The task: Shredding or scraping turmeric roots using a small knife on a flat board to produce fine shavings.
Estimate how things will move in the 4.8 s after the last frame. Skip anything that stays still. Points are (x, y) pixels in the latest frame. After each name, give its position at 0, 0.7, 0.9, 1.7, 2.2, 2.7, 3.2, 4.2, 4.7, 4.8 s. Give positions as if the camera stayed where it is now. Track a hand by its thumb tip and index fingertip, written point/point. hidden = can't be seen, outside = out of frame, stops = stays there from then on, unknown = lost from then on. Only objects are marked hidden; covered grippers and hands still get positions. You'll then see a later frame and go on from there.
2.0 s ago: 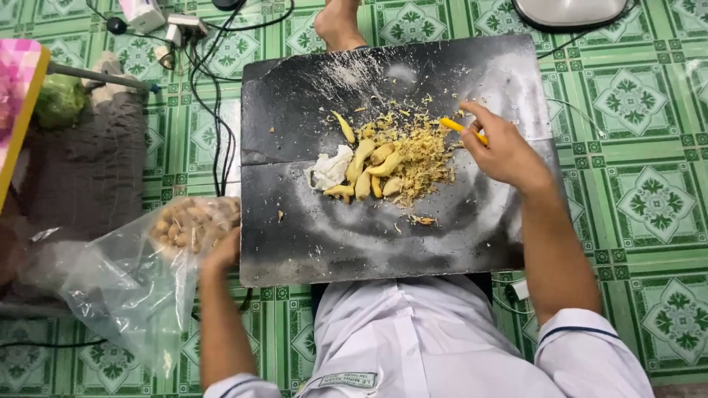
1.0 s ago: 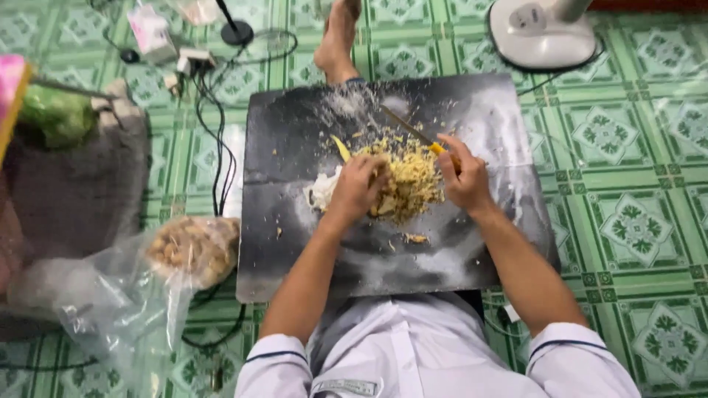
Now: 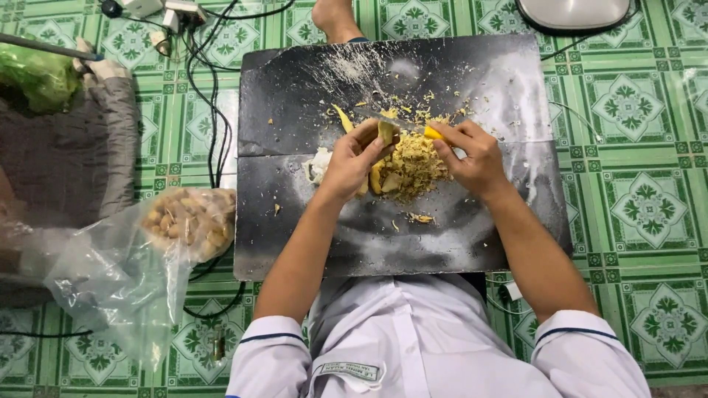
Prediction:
small knife with yellow handle: (424, 130) (424, 133) (422, 135) (426, 126) (425, 130) (419, 141) (416, 145) stops
right hand: (436, 142)/(432, 127) (437, 145)/(433, 129) (435, 145)/(432, 130) (435, 141)/(437, 126) (436, 145)/(436, 131) (430, 152)/(431, 139) (426, 157)/(428, 143) stops

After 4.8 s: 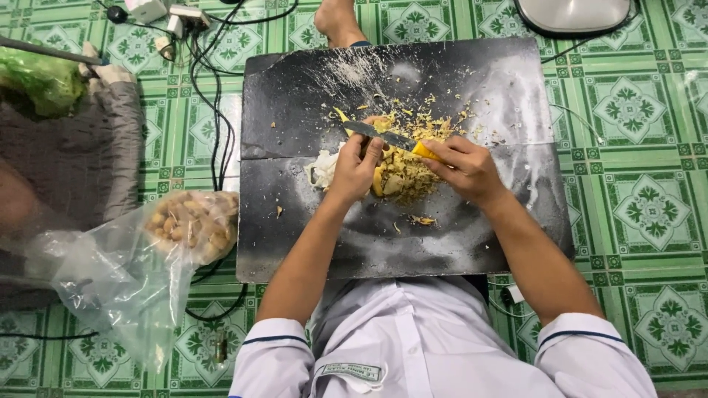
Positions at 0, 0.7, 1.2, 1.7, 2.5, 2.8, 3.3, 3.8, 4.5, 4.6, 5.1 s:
small knife with yellow handle: (414, 147) (415, 145) (425, 138) (426, 139) (426, 138) (427, 137) (422, 143) (421, 143) (419, 155) stops
peeled yellow turmeric root: (377, 134) (377, 134) (378, 133) (373, 141) (382, 140) (387, 150) (384, 154) (383, 151) (384, 146) stops
left hand: (378, 137)/(385, 124) (378, 140)/(379, 129) (379, 137)/(383, 116) (373, 137)/(384, 129) (379, 136)/(385, 124) (400, 154)/(393, 129) (407, 164)/(398, 127) (401, 160)/(393, 127) (398, 160)/(395, 139) (396, 158)/(394, 131) (391, 154)/(391, 133)

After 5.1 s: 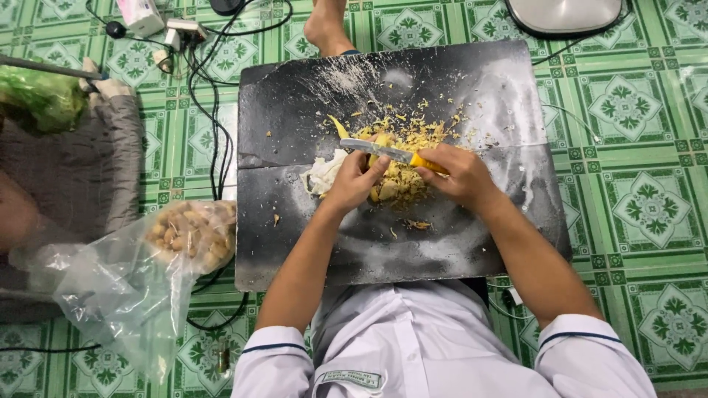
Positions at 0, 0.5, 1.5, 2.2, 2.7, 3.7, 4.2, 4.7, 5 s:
peeled yellow turmeric root: (378, 150) (375, 152) (365, 154) (359, 150) (351, 147) (379, 144) (376, 148) (377, 139) (370, 147)
left hand: (385, 158)/(385, 137) (387, 151)/(381, 181) (376, 159)/(374, 148) (361, 150)/(377, 146) (356, 153)/(359, 132) (385, 160)/(379, 126) stops

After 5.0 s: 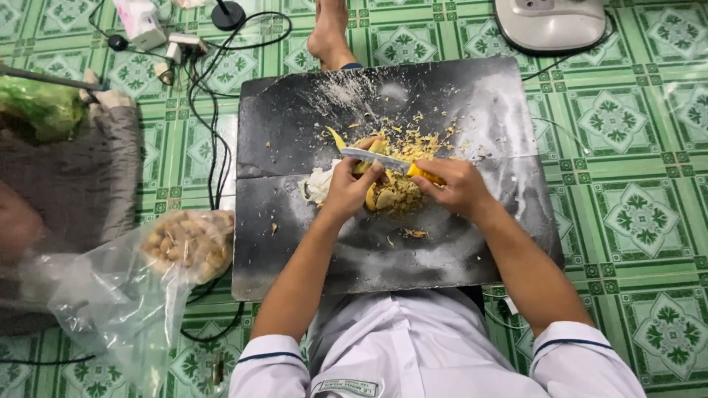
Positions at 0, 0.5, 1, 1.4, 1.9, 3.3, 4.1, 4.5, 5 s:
left hand: (381, 164)/(378, 136) (379, 160)/(381, 139) (378, 157)/(381, 140) (373, 151)/(381, 141) (370, 146)/(380, 151) (371, 152)/(376, 130) (376, 153)/(373, 131) (383, 158)/(383, 132) (382, 156)/(384, 135)
right hand: (414, 179)/(415, 165) (412, 177)/(413, 164) (414, 176)/(413, 163) (415, 177)/(414, 163) (414, 177)/(416, 162) (423, 165)/(414, 175) (424, 162)/(417, 169) (417, 175)/(422, 165) (417, 175)/(420, 163)

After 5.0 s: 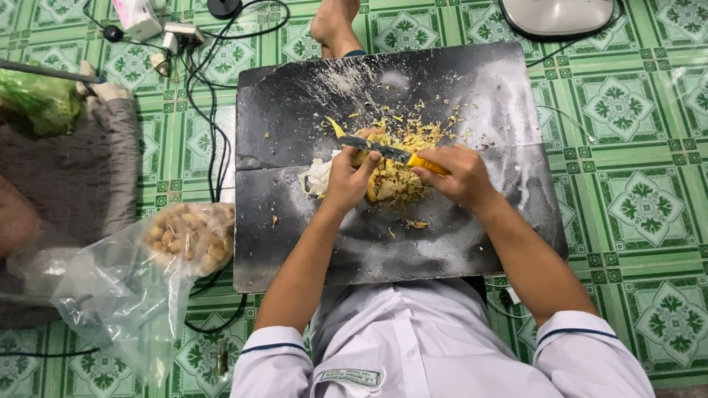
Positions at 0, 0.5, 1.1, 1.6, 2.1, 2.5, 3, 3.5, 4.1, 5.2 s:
peeled yellow turmeric root: (366, 149) (361, 150) (352, 142) (352, 142) (354, 143) (354, 144) (359, 143) (363, 149) stops
left hand: (381, 151)/(382, 130) (384, 151)/(381, 147) (373, 145)/(359, 122) (368, 144)/(357, 122) (377, 148)/(361, 121) (379, 149)/(362, 122) (370, 150)/(359, 125) (368, 152)/(366, 127) (376, 153)/(369, 127) (379, 159)/(373, 129)

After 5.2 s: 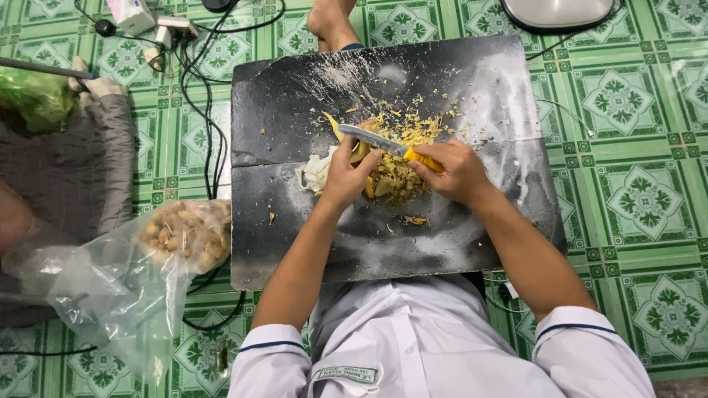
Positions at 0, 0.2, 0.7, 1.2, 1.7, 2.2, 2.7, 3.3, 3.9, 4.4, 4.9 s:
left hand: (377, 152)/(370, 122) (372, 146)/(375, 122) (372, 144)/(380, 135) (370, 150)/(369, 129) (372, 150)/(377, 134) (370, 148)/(370, 134) (371, 150)/(373, 134) (368, 148)/(372, 133) (367, 148)/(365, 132) (377, 150)/(368, 128) (362, 139)/(370, 134)

